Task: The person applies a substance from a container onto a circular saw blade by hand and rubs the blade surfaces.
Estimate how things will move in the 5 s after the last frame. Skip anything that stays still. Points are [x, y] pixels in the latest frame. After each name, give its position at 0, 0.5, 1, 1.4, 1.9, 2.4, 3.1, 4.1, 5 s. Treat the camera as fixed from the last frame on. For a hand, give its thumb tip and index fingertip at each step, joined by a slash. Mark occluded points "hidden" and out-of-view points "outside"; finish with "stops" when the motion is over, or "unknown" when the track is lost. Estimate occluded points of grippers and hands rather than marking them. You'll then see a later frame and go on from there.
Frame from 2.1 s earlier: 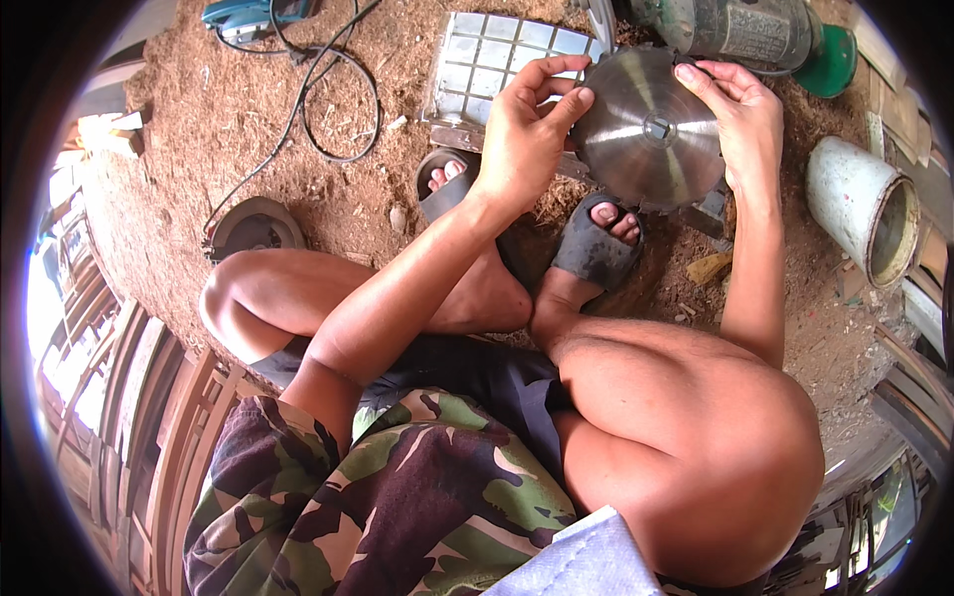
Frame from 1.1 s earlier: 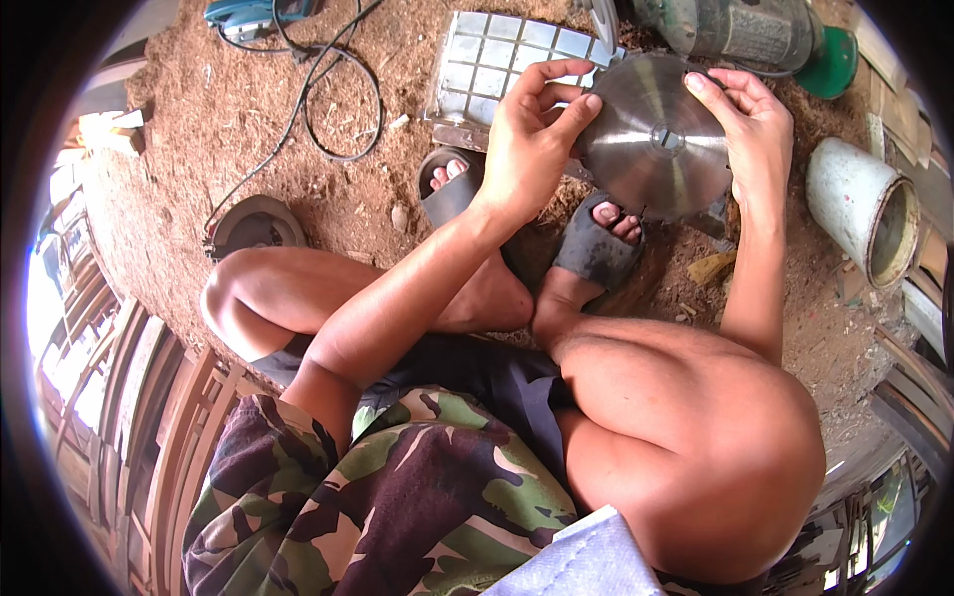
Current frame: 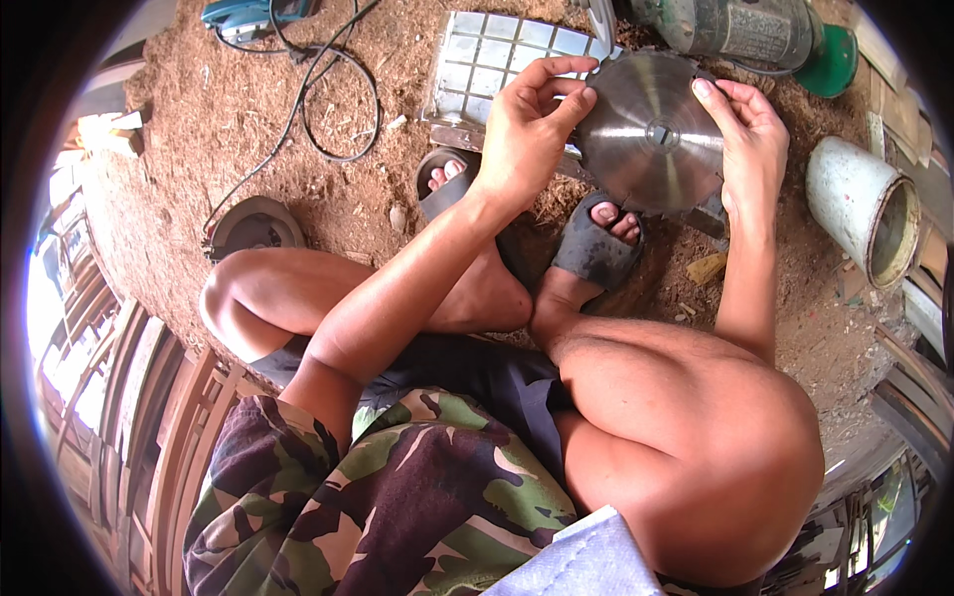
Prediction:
steel circular saw blade: [657, 134] [677, 141] [681, 170] [691, 181] [701, 187] [711, 187] [714, 193] [670, 186] [658, 138]
left hand: [594, 95]/[591, 68] [596, 99]/[592, 68] [602, 119]/[614, 89] [616, 149]/[639, 127] [627, 167]/[659, 153] [616, 180]/[663, 174] [607, 172]/[643, 164] [599, 129]/[610, 103] [596, 101]/[594, 80]
right hand: [699, 86]/[710, 83] [733, 108]/[753, 105] [774, 177]/[784, 169] [786, 197]/[801, 186] [793, 213]/[798, 193] [789, 228]/[796, 204] [784, 246]/[795, 227] [747, 170]/[759, 184] [675, 75]/[679, 73]

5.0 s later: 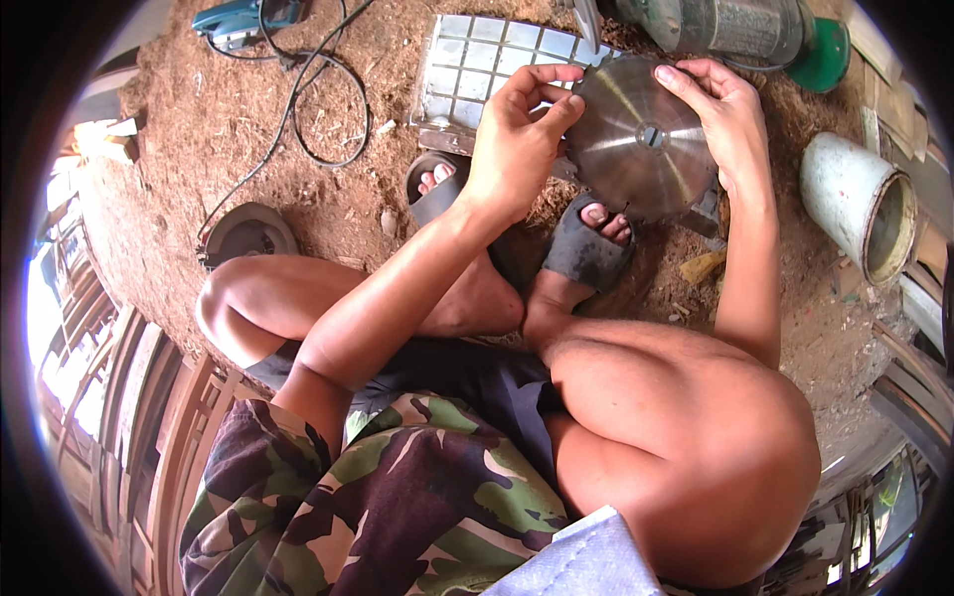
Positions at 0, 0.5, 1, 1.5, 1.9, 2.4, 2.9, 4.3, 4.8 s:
steel circular saw blade: [645, 137] [648, 131] [645, 129] [642, 157] [539, 181] [459, 178] [458, 191] [372, 240] [356, 267]
left hand: [581, 101]/[579, 80] [581, 95]/[580, 73] [578, 90]/[580, 71] [576, 119]/[576, 95] [457, 153]/[463, 129] [399, 161]/[400, 139] [389, 168]/[391, 148] [307, 212]/[306, 183] [306, 228]/[302, 192]
right hand: [661, 72]/[667, 70] [663, 67]/[669, 65] [664, 68]/[671, 66] [700, 77]/[736, 79] outside/[740, 11] outside outside outside outside

